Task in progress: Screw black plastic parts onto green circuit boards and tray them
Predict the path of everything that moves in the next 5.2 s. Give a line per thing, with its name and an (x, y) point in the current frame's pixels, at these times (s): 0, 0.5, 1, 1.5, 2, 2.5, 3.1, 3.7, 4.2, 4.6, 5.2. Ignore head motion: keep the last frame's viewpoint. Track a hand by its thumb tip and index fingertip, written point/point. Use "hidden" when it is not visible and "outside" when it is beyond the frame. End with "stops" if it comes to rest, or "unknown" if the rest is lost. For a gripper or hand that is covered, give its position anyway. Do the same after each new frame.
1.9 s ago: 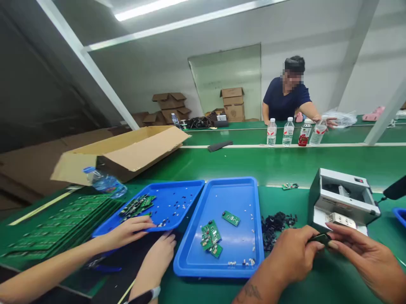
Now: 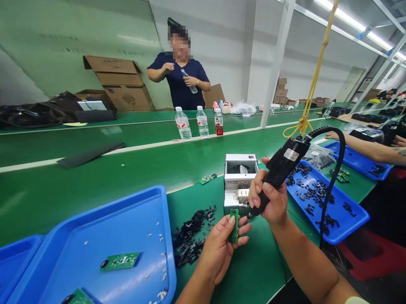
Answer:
black electric screwdriver: (280, 171) (280, 174) (282, 175) (280, 178) (281, 168) (262, 167) (254, 177) (249, 162) (258, 160) (258, 164) (258, 165)
green circuit board: (234, 226) (238, 227) (237, 228) (237, 229) (226, 221) (226, 214) (224, 213) (223, 212) (224, 213) stops
left hand: (239, 217)/(238, 219) (242, 218)/(243, 220) (241, 218)/(243, 221) (242, 218)/(244, 221) (232, 210)/(232, 214) (232, 206)/(233, 212) (232, 207)/(235, 213) (231, 204)/(234, 212) (233, 206)/(235, 214) stops
right hand: (264, 184)/(265, 161) (262, 191)/(264, 168) (262, 193)/(265, 168) (259, 198)/(261, 175) (255, 181)/(264, 158) (231, 182)/(241, 161) (219, 196)/(226, 189) (216, 189)/(226, 175) (228, 182)/(237, 166) (233, 182)/(243, 174) (223, 183)/(237, 161)

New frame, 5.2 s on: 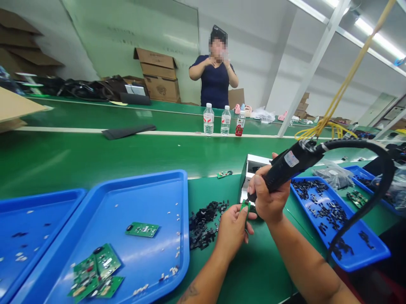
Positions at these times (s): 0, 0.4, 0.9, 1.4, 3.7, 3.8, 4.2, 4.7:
black electric screwdriver: (287, 167) (283, 166) (264, 174) (314, 171) (298, 170) (298, 168) (305, 153) (305, 153)
green circuit board: (245, 208) (246, 206) (244, 207) (243, 208) (238, 159) stops
green circuit board: (142, 230) (142, 230) (142, 230) (142, 230) (142, 230) (146, 226) (159, 212) (216, 204)
left hand: (251, 205)/(249, 210) (250, 205)/(250, 210) (249, 206)/(250, 213) (249, 205)/(248, 209) (208, 177)/(203, 180) unknown
right hand: (255, 176)/(271, 159) (252, 178)/(260, 175) (234, 191)/(245, 180) (293, 175)/(302, 169) (275, 187)/(290, 177) (277, 186)/(294, 176) (241, 222)/(234, 218) (224, 226)/(220, 225)

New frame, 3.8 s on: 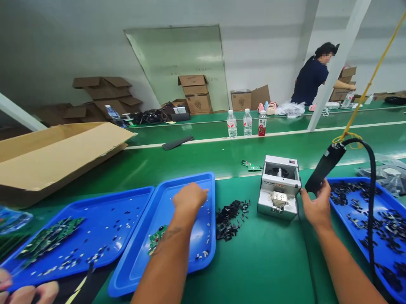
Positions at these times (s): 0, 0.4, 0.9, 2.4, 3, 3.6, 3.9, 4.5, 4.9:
black electric screwdriver: (325, 168) (319, 154) stops
green circuit board: (184, 215) (195, 205) (224, 203) (239, 206) (244, 206) (245, 209) (245, 211) (245, 212) (249, 210)
small black plastic part: hidden hidden hidden (258, 202) (255, 205) (254, 205) (254, 206) (254, 211) (255, 206)
right hand: (302, 188)/(324, 176) (259, 222)/(251, 217) (246, 223)/(243, 221) (262, 205)/(257, 200) (258, 208)/(255, 204) (257, 208)/(253, 204) (256, 209)/(252, 205) (256, 211)/(251, 210) (301, 181)/(304, 174)

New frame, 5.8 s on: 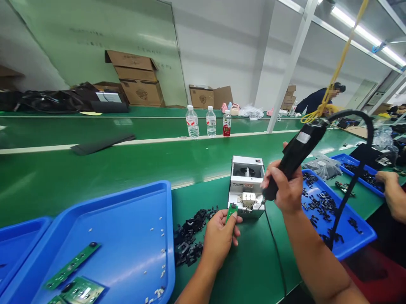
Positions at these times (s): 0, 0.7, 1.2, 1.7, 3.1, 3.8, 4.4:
black electric screwdriver: (293, 159) (262, 178) (262, 183) (258, 181) (253, 176) (241, 181) (243, 177)
right hand: (272, 169)/(279, 160) (248, 185)/(259, 173) (243, 184)/(260, 164) (242, 184)/(257, 164) (243, 186)/(252, 178) (232, 184)/(245, 168) (233, 180)/(244, 177)

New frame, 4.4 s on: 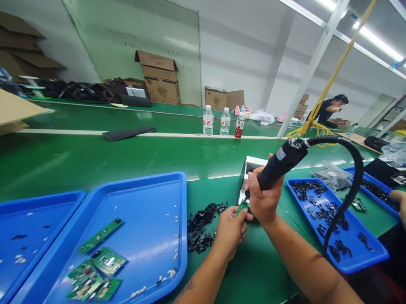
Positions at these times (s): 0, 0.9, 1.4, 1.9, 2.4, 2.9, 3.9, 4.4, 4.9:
black electric screwdriver: (279, 165) (279, 167) (268, 166) (265, 162) (314, 186) (316, 192) (307, 178) (309, 153) (309, 153)
green circuit board: (242, 209) (241, 209) (240, 209) (237, 215) (232, 210) (290, 166) (231, 159) stops
small black plastic part: (246, 203) (245, 203) (240, 199) (234, 196) (228, 192) hidden hidden hidden hidden
left hand: (250, 206)/(247, 215) (251, 204)/(248, 216) (250, 205)/(248, 215) (252, 212)/(247, 215) (227, 198)/(231, 200) (269, 171)/(268, 169) (171, 175)/(164, 177) unknown
right hand: (250, 176)/(260, 175) (249, 179)/(260, 175) (241, 181)/(251, 176) (244, 178)/(253, 172) (290, 188)/(294, 178) (289, 194)/(294, 195) (280, 195)/(301, 182) (221, 237)/(217, 232) (219, 233)/(218, 233)

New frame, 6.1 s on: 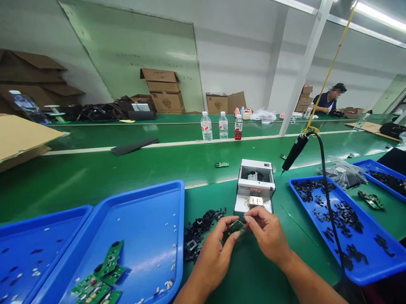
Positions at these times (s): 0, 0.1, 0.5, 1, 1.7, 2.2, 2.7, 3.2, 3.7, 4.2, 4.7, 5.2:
black electric screwdriver: (295, 152) (295, 152) (295, 152) (295, 152) (295, 152) (306, 156) (269, 166) (264, 163) (270, 185) (283, 174) (267, 176) (249, 182)
green circuit board: (235, 228) (237, 229) (235, 229) (236, 230) (239, 216) (237, 215) (237, 216) stops
small black plastic part: (243, 220) (244, 220) (242, 221) (242, 223) (242, 209) stops
left hand: (239, 232)/(240, 219) (239, 231)/(239, 217) (239, 233)/(238, 214) (242, 233)/(247, 228) (248, 214)/(244, 219) (246, 212)/(245, 220) (246, 212)/(245, 220) (247, 212)/(244, 219) (245, 212)/(243, 222) stops
right hand: (247, 217)/(244, 220) (247, 217)/(244, 217) (244, 221)/(240, 219) (244, 222)/(240, 223) (282, 157)/(308, 150) (289, 159)/(303, 155) (251, 176)/(264, 171) (250, 170)/(262, 169) (250, 193)/(259, 187) (259, 175)/(276, 162) (245, 181)/(258, 178) (237, 190)/(247, 185)

